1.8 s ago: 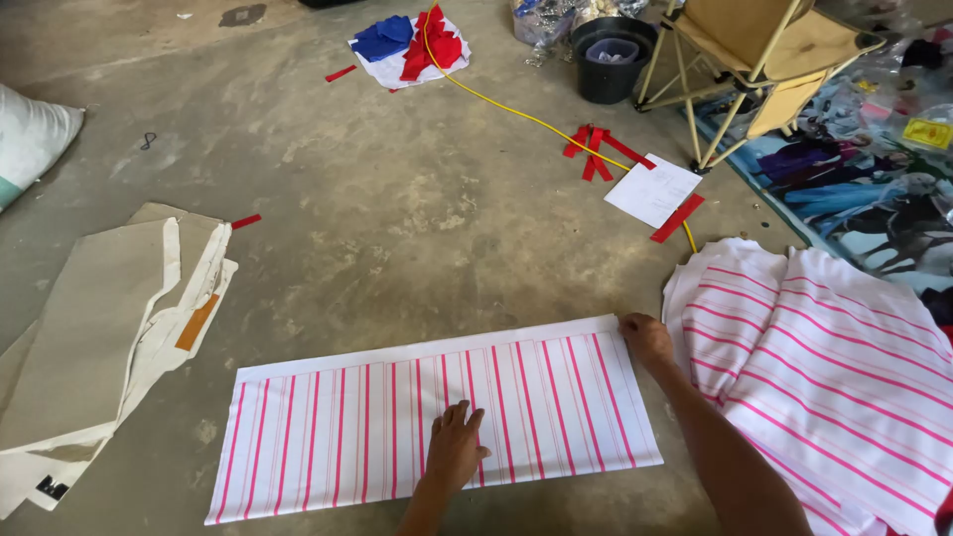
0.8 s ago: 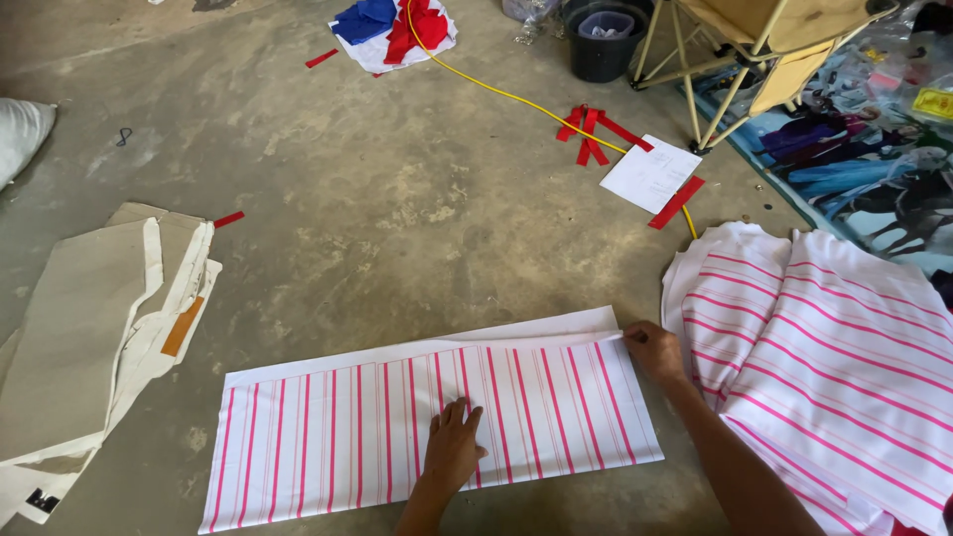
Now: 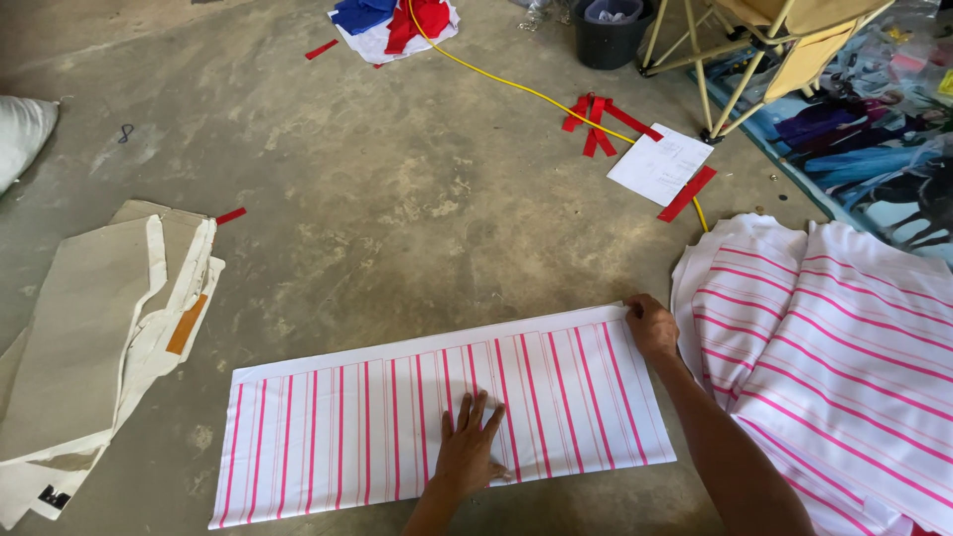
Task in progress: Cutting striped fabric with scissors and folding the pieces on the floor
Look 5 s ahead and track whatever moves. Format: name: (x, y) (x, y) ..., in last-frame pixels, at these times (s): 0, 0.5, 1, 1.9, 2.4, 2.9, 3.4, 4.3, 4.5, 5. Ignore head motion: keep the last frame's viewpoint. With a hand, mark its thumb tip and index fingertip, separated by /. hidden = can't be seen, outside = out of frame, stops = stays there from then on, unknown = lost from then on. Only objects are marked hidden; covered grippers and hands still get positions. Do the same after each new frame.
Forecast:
left hand: (508, 477)/(502, 404) (286, 418)/(275, 414) (252, 433)/(231, 444) (228, 426)/(225, 445) (232, 451)/(210, 475) (277, 422)/(250, 416) outside/(540, 470) (308, 419)/(274, 405) (296, 403)/(266, 393) (282, 384)/(255, 372)
right hand: (635, 311)/(628, 301) (633, 312)/(629, 301) (634, 313)/(630, 302) (630, 319)/(633, 307) (536, 428)/(543, 382) (640, 404)/(642, 389) (640, 480)/(642, 443) (541, 493)/(549, 444) stops

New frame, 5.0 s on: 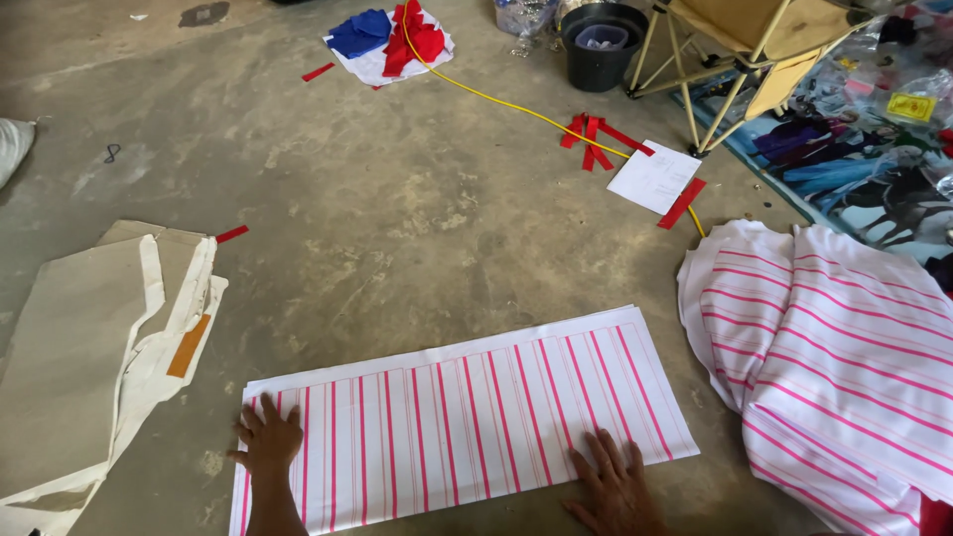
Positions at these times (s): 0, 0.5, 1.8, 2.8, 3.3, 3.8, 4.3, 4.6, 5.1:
large black scissors: outside outside outside outside outside outside outside outside (744, 521)
left hand: (291, 405)/(261, 395) (358, 392)/(321, 375) outside/(637, 477) outside outside (633, 507)/(605, 471) (643, 469)/(625, 423) (661, 460)/(654, 453) (674, 447)/(677, 450)
right hand: (564, 504)/(571, 451) (579, 489)/(590, 446) outside outside/(726, 518) outside outside outside outside outside

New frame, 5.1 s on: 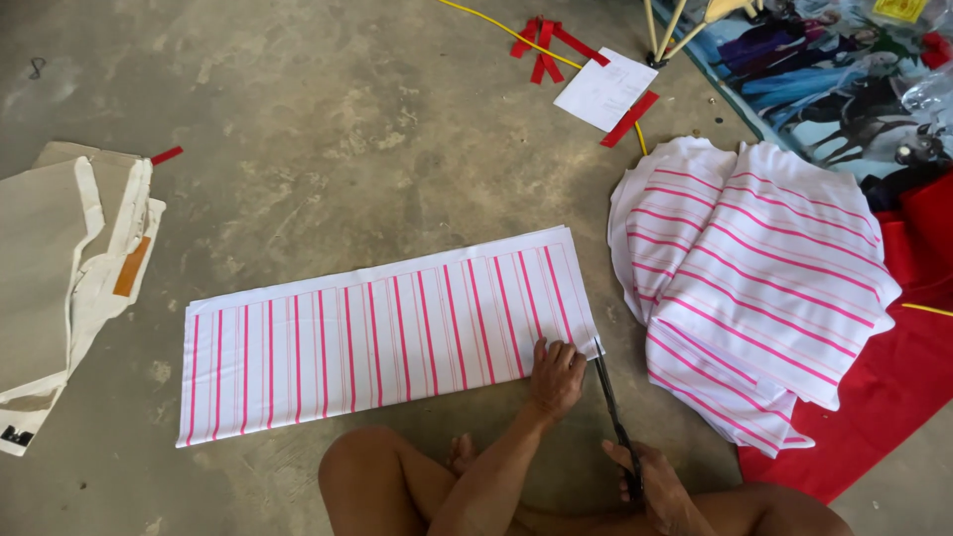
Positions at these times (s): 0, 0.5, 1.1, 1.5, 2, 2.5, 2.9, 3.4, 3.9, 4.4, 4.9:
large black scissors: (615, 417) (610, 415) (613, 415) (610, 412) (613, 411) (614, 411) (614, 412) (610, 395) (611, 401) (608, 384) (606, 384)
left hand: (576, 357)/(578, 360) (580, 357)/(582, 358) (581, 351)/(581, 354) (590, 357)/(584, 372) (595, 359)/(591, 373) (595, 359)/(593, 373) (596, 359)/(596, 371) (597, 358)/(597, 366) (596, 358)/(590, 374) (586, 357)/(586, 375) (586, 355)/(586, 375)
right hand: (605, 443)/(616, 458) (603, 441)/(611, 454) (605, 440)/(615, 457) (604, 437)/(613, 454) (598, 436)/(617, 453) (606, 441)/(611, 455) (612, 446)/(624, 460) (603, 422)/(608, 434) (608, 435)/(623, 449) (597, 410)/(607, 422) (597, 411)/(607, 426)

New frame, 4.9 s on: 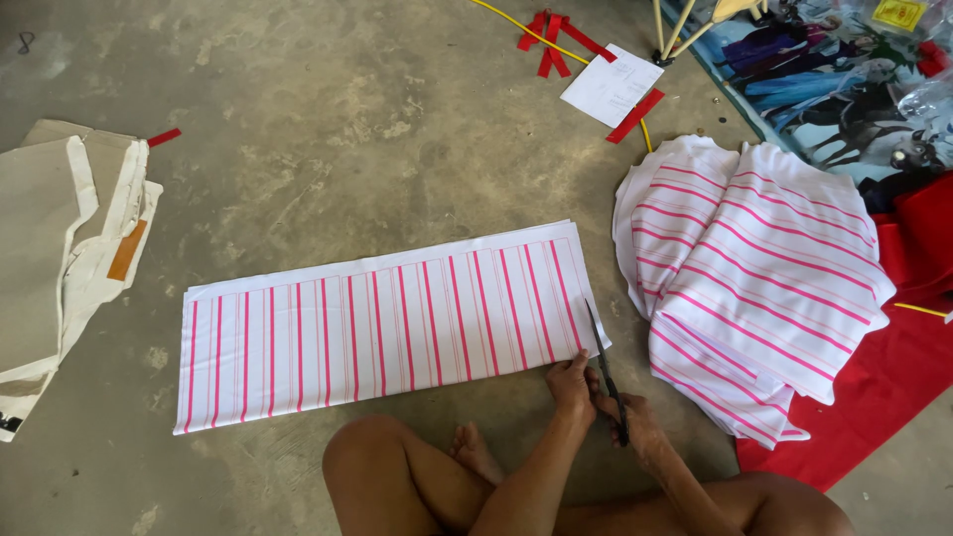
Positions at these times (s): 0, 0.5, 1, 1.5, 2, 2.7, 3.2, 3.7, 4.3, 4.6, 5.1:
large black scissors: (608, 375) (607, 376) (605, 362) (604, 361) (600, 344) (597, 329) (596, 326) (597, 324) (595, 318) (595, 317) (592, 303)
right hand: (597, 401)/(607, 417) (595, 402)/(609, 423) (595, 387)/(599, 402) (588, 384)/(602, 405) (587, 366)/(598, 383) (584, 359)/(597, 373) (588, 359)/(599, 370) (586, 358)/(601, 368) (585, 347)/(598, 358) (592, 354)/(604, 361) (585, 330)/(579, 332)

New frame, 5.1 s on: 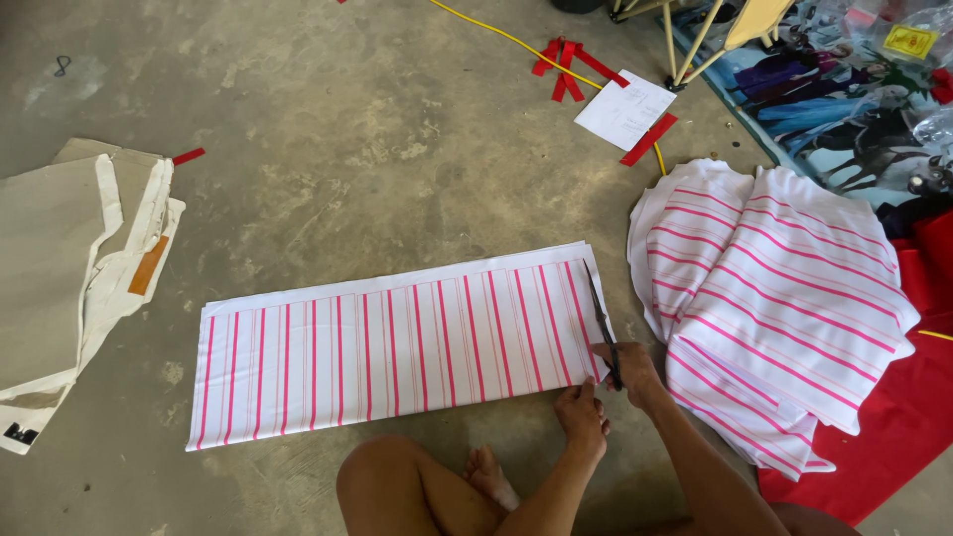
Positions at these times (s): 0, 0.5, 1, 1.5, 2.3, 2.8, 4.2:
large black scissors: (603, 325) (597, 319) (591, 301) (592, 293) (596, 277) (658, 348) (664, 340)
left hand: (591, 375)/(598, 394) (591, 376)/(594, 397) (594, 376)/(596, 395) (594, 376)/(596, 395) (593, 377)/(594, 397) (602, 393)/(606, 405) (532, 296)/(528, 285)
right hand: (596, 351)/(590, 353) (592, 344)/(594, 356) (588, 333)/(602, 346) (587, 325)/(599, 338) (587, 303)/(593, 309) (630, 376)/(657, 374) (640, 402)/(659, 398)

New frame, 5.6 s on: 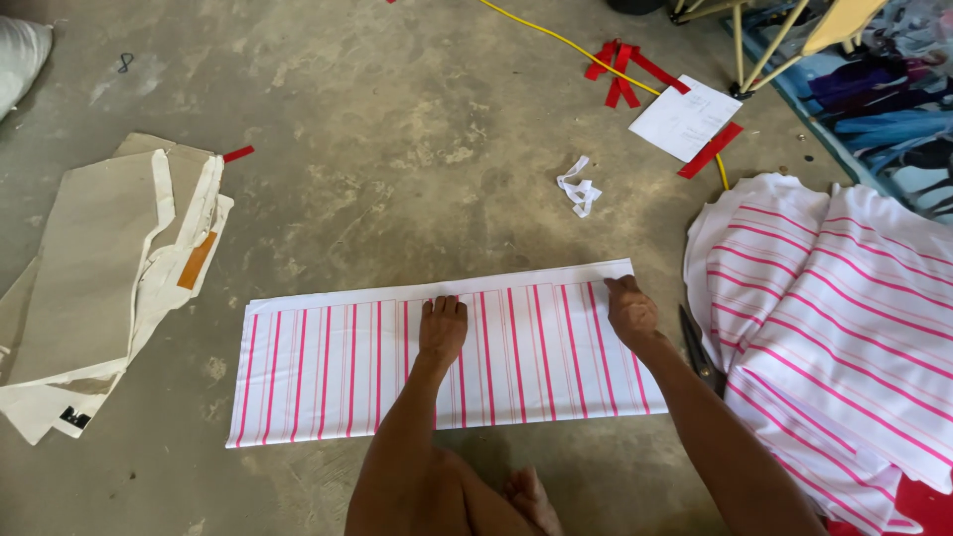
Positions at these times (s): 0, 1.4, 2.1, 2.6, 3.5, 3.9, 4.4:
white fabric panel with pink stripes: (447, 360) (441, 357) (431, 277) (474, 301) (483, 314) (483, 323) (474, 351)
left hand: (457, 312)/(460, 311) (372, 340)/(370, 344) (489, 213)/(490, 191) (501, 345)/(503, 312) (374, 292)/(387, 285) (383, 295)/(403, 287) (349, 285)/(358, 295)
right hand: (618, 292)/(616, 291) (557, 409)/(554, 397) (526, 382)/(526, 362) (575, 365)/(576, 370) (599, 328)/(566, 317) (596, 335)/(579, 317) (624, 305)/(582, 315)

